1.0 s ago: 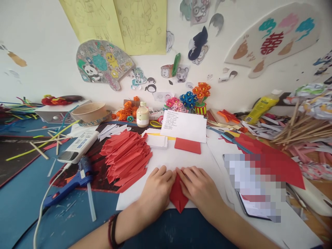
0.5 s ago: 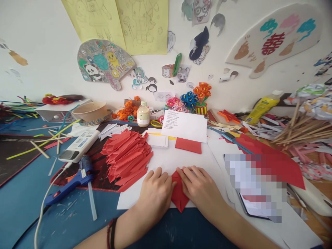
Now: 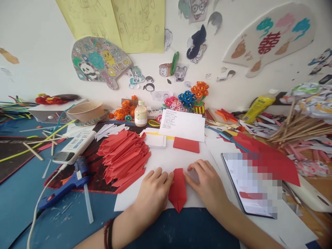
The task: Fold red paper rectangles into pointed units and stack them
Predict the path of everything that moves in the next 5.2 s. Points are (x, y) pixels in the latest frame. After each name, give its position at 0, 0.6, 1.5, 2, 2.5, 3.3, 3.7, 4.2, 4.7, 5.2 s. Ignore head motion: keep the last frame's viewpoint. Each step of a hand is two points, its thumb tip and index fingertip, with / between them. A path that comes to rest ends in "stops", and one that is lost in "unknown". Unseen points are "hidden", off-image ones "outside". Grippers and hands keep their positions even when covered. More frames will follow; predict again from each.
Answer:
red folded paper piece: (178, 190) (178, 191) (177, 191) (177, 192) (178, 193) (179, 193) (178, 187) (177, 183) stops
left hand: (165, 182)/(172, 175) (167, 184)/(172, 181) (165, 186)/(170, 187) (166, 183)/(175, 170) (168, 183)/(174, 174) (172, 173)/(169, 177) (177, 177)/(174, 177) (168, 178)/(169, 179) (172, 176)/(173, 176) (170, 174)/(173, 176)
right hand: (186, 171)/(187, 172) (183, 175)/(175, 177) (185, 177)/(173, 177) (187, 179)/(172, 175) (188, 179)/(176, 174) (190, 178)/(187, 189) (185, 174)/(187, 178) (186, 179)/(191, 182) (186, 179)/(187, 177) (186, 176)/(186, 174)

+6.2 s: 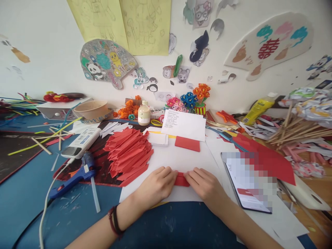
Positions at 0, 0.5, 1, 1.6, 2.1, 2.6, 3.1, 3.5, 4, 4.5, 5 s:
red folded paper piece: (181, 180) (180, 180) (177, 178) (178, 182) (179, 166) (178, 177) (179, 179) (179, 179) (180, 181) stops
left hand: (173, 180)/(174, 179) (171, 179)/(172, 179) (162, 173)/(164, 176) (171, 169)/(168, 172) (173, 170)/(171, 172) (174, 176)/(174, 172) (173, 174)/(172, 175) (171, 171)/(172, 179) (176, 181)/(176, 177) (174, 183)/(176, 182) (176, 185)/(175, 185)
right hand: (191, 176)/(186, 179) (193, 178)/(186, 179) (202, 182)/(184, 176) (177, 176)/(181, 180) (179, 169)/(178, 167) (183, 178)/(189, 180) (182, 175)/(184, 175) (183, 175)/(185, 177) (188, 174)/(188, 184) (184, 180)/(181, 179) (188, 179)/(184, 183)

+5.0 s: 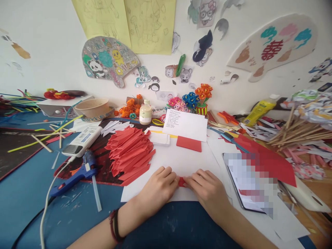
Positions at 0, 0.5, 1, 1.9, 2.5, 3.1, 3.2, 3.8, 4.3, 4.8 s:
red folded paper piece: (182, 182) (185, 182) (184, 182) (184, 182) (181, 183) (182, 186) (181, 185) (181, 182) (154, 183) (151, 183)
left hand: (178, 185)/(177, 185) (177, 185)/(178, 184) (177, 186)/(175, 188) (172, 183)/(175, 184) (174, 177)/(170, 176) (171, 191)/(170, 192) (171, 189)/(170, 191) (173, 186)/(168, 190) (149, 186)/(150, 189) (146, 188)/(148, 190)
right hand: (190, 179)/(186, 183) (199, 179)/(189, 178) (181, 176)/(181, 165) (193, 175)/(186, 168) (190, 180)/(189, 182) (197, 186)/(191, 190) (194, 188)/(190, 188) (194, 177)/(190, 184) (162, 174)/(161, 182) (159, 176)/(155, 179)

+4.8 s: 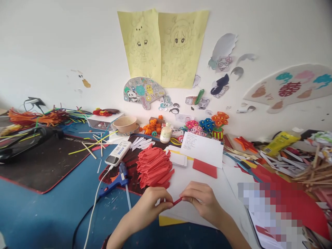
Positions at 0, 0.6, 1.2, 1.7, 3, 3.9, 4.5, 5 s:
red folded paper piece: (177, 201) (178, 193) (174, 189) hidden hidden hidden hidden hidden
red paper rectangle: hidden hidden hidden hidden (201, 166) (211, 182) (197, 193) (199, 198)
left hand: (173, 204)/(173, 207) (169, 202)/(171, 197) (161, 199)/(169, 190) (152, 174)/(154, 171) (168, 192)/(175, 191) unknown
right hand: (184, 196)/(181, 199) (184, 191)/(181, 191) (180, 178)/(176, 185) (181, 181)/(176, 178) (204, 172)/(202, 164) (218, 182)/(215, 183) (205, 202)/(197, 197) (203, 197)/(202, 197)

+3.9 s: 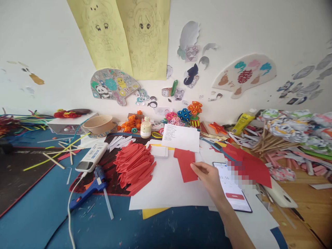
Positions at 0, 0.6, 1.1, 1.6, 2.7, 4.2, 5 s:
red paper rectangle: (187, 167) (177, 180) (179, 184) stops
right hand: (193, 165)/(192, 167) (184, 186)/(177, 183) (182, 182)/(181, 183) (182, 178)/(181, 175) (190, 200)/(180, 184) (187, 189)/(182, 191) (196, 192)/(187, 186)

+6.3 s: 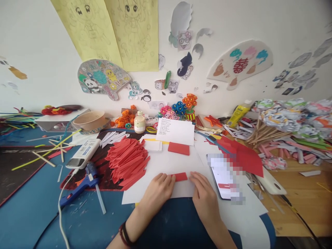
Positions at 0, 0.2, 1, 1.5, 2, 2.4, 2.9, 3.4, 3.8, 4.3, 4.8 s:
red paper rectangle: (177, 178) (177, 174) (173, 168) (167, 162) (169, 158) (168, 157) (170, 161) (171, 163) (171, 163) (170, 166) (171, 166)
left hand: (169, 184)/(175, 179) (171, 178)/(174, 178) (169, 159)/(169, 168) (164, 154)/(164, 159) (169, 156)/(168, 157) (164, 154)/(167, 152) (164, 153)/(164, 153) (167, 157)/(171, 153) (166, 153)/(165, 154) (168, 155)/(164, 159) (166, 156)/(166, 159)
right hand: (199, 184)/(188, 177) (193, 173)/(189, 168) (170, 157)/(166, 151) (165, 163)/(164, 152) (165, 162)/(165, 157) (169, 159)/(164, 151) (169, 156)/(168, 161) (168, 156)/(172, 165) (168, 158)/(170, 166) (167, 159)/(166, 165) (167, 159)/(171, 169)

